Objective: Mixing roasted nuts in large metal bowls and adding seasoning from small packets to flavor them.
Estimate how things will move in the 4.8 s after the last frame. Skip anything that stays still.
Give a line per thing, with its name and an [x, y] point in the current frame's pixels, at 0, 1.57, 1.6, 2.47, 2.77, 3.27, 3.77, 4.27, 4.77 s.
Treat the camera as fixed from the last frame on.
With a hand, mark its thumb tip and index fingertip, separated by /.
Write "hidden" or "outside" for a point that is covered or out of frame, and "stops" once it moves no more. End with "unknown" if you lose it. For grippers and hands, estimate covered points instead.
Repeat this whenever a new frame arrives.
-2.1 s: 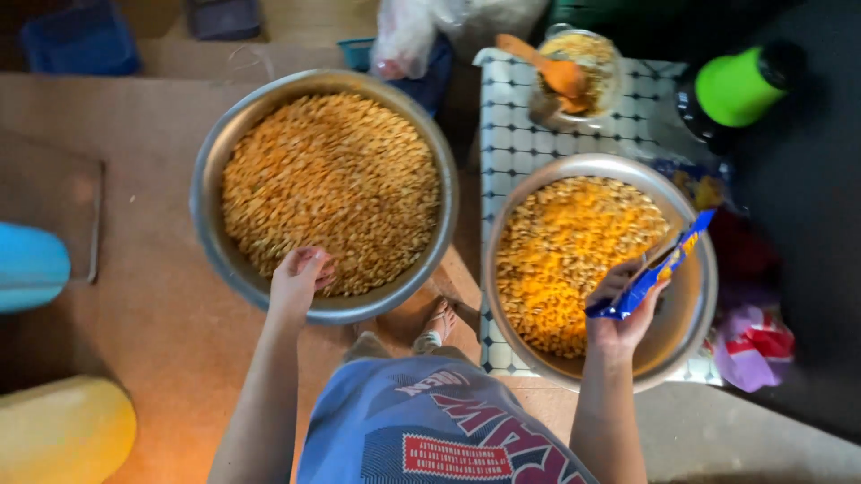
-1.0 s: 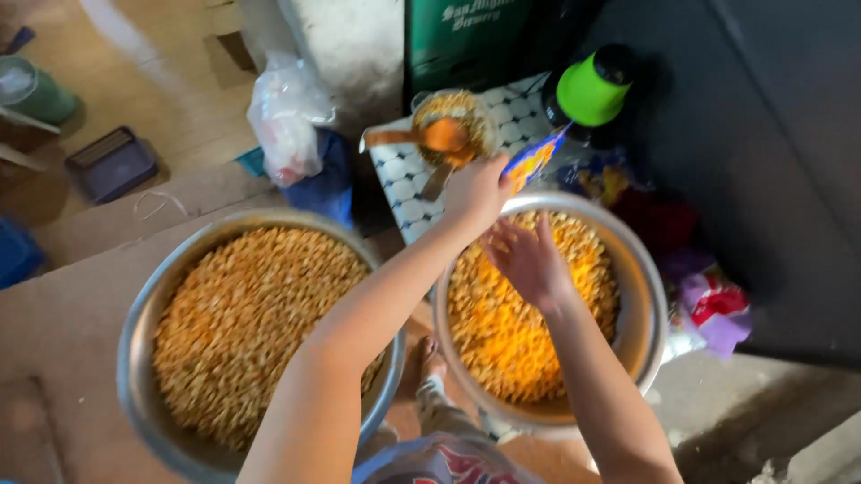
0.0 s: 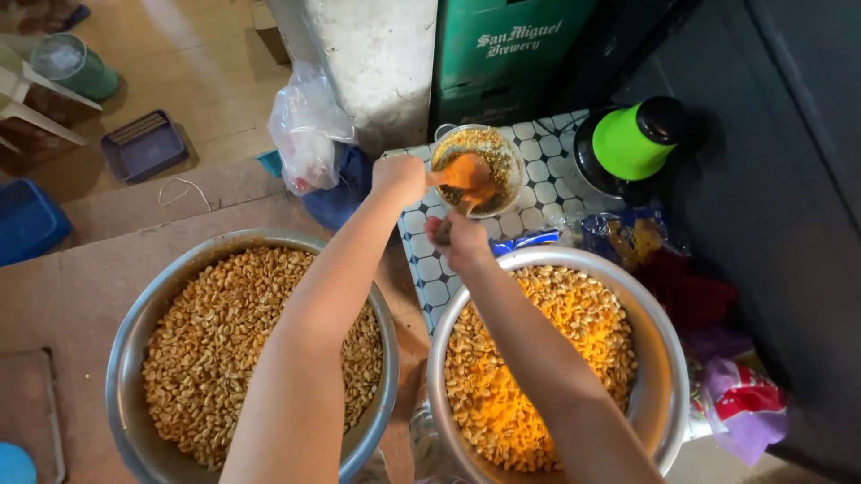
orange wooden spoon: [444, 175] [509, 318] [509, 317] [466, 319] [497, 326] [507, 312] [498, 334] [489, 319] [453, 342]
dark-handled wooden spoon: [457, 215] [600, 336] [597, 336] [646, 378] [602, 359] [592, 338] [595, 377] [609, 354] [614, 430]
left hand: [422, 185]/[418, 181] [506, 331]/[489, 339] [506, 335]/[488, 343] [450, 334]/[440, 345] [501, 342]/[476, 344] [489, 333]/[478, 345] [495, 355]/[476, 359] [473, 343]/[458, 353] [444, 359]/[420, 371]
right hand: [455, 210]/[454, 216] [608, 341]/[601, 344] [607, 350]/[606, 351] [632, 388]/[638, 390] [603, 378]/[616, 379] [610, 373]/[611, 360] [603, 402]/[604, 399] [604, 365]/[601, 380] [621, 457]/[632, 469]

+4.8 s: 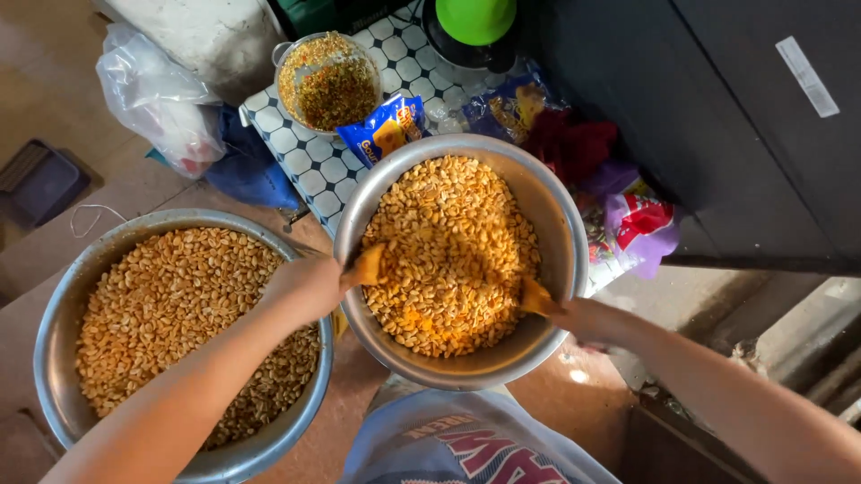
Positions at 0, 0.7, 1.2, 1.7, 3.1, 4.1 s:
orange wooden spoon: [358, 272] [377, 290] [364, 310] [388, 287] [352, 260] [382, 234]
dark-handled wooden spoon: [543, 302] [514, 320] [540, 331] [528, 292] [559, 238] [508, 221]
left hand: [345, 290]/[328, 309] [366, 309]/[352, 316] [351, 328]/[335, 334] [368, 315]/[354, 333] [343, 296]/[336, 310] [372, 258]/[362, 269]
right hand: [550, 324]/[565, 331] [516, 336]/[526, 345] [549, 354]/[560, 364] [535, 326]/[555, 336] [566, 289]/[570, 288] [512, 243]/[522, 235]

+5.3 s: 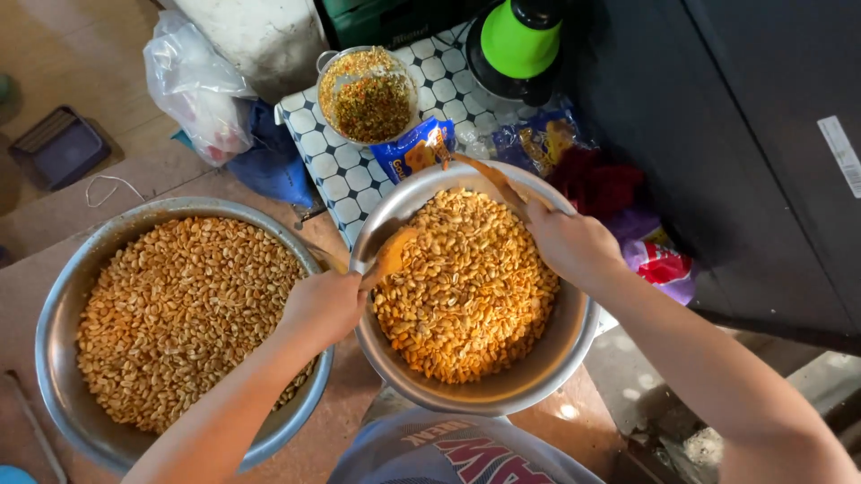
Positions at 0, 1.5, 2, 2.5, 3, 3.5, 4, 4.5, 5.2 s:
orange wooden spoon: [381, 265] [405, 282] [412, 287] [394, 300] [373, 303] [425, 326] [412, 336] [375, 295] [399, 302]
dark-handled wooden spoon: [504, 190] [563, 303] [526, 317] [521, 343] [569, 367] [541, 349] [497, 363] [577, 312] [560, 355]
left hand: [361, 297]/[352, 294] [377, 304]/[365, 316] [402, 303]/[386, 317] [380, 322]/[369, 329] [350, 335]/[336, 340] [414, 342]/[403, 351] [399, 344]/[388, 353] [347, 342]/[335, 352] [365, 336]/[352, 351]
right hand: [535, 233]/[544, 223] [562, 343]/[578, 341] [527, 337]/[533, 342] [519, 354]/[522, 366] [569, 385]/[580, 401] [532, 354]/[544, 369] [502, 378]/[507, 390] [589, 362]/[602, 366] [592, 395]/[584, 372]

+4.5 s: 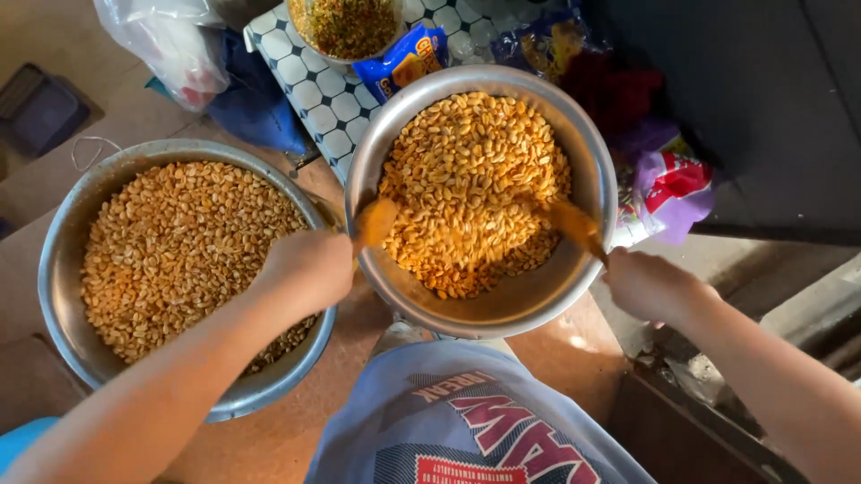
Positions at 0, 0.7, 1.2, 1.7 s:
orange wooden spoon: [369, 230] [394, 235] [376, 224] [406, 250]
dark-handled wooden spoon: [585, 235] [568, 280] [477, 271] [538, 265]
left hand: [343, 280]/[333, 290] [361, 271]/[349, 287] [342, 262]/[330, 268] [393, 271]/[382, 277]
right hand: [598, 285]/[612, 289] [601, 317]/[593, 296] [508, 309]/[510, 298] [539, 284]/[550, 294]

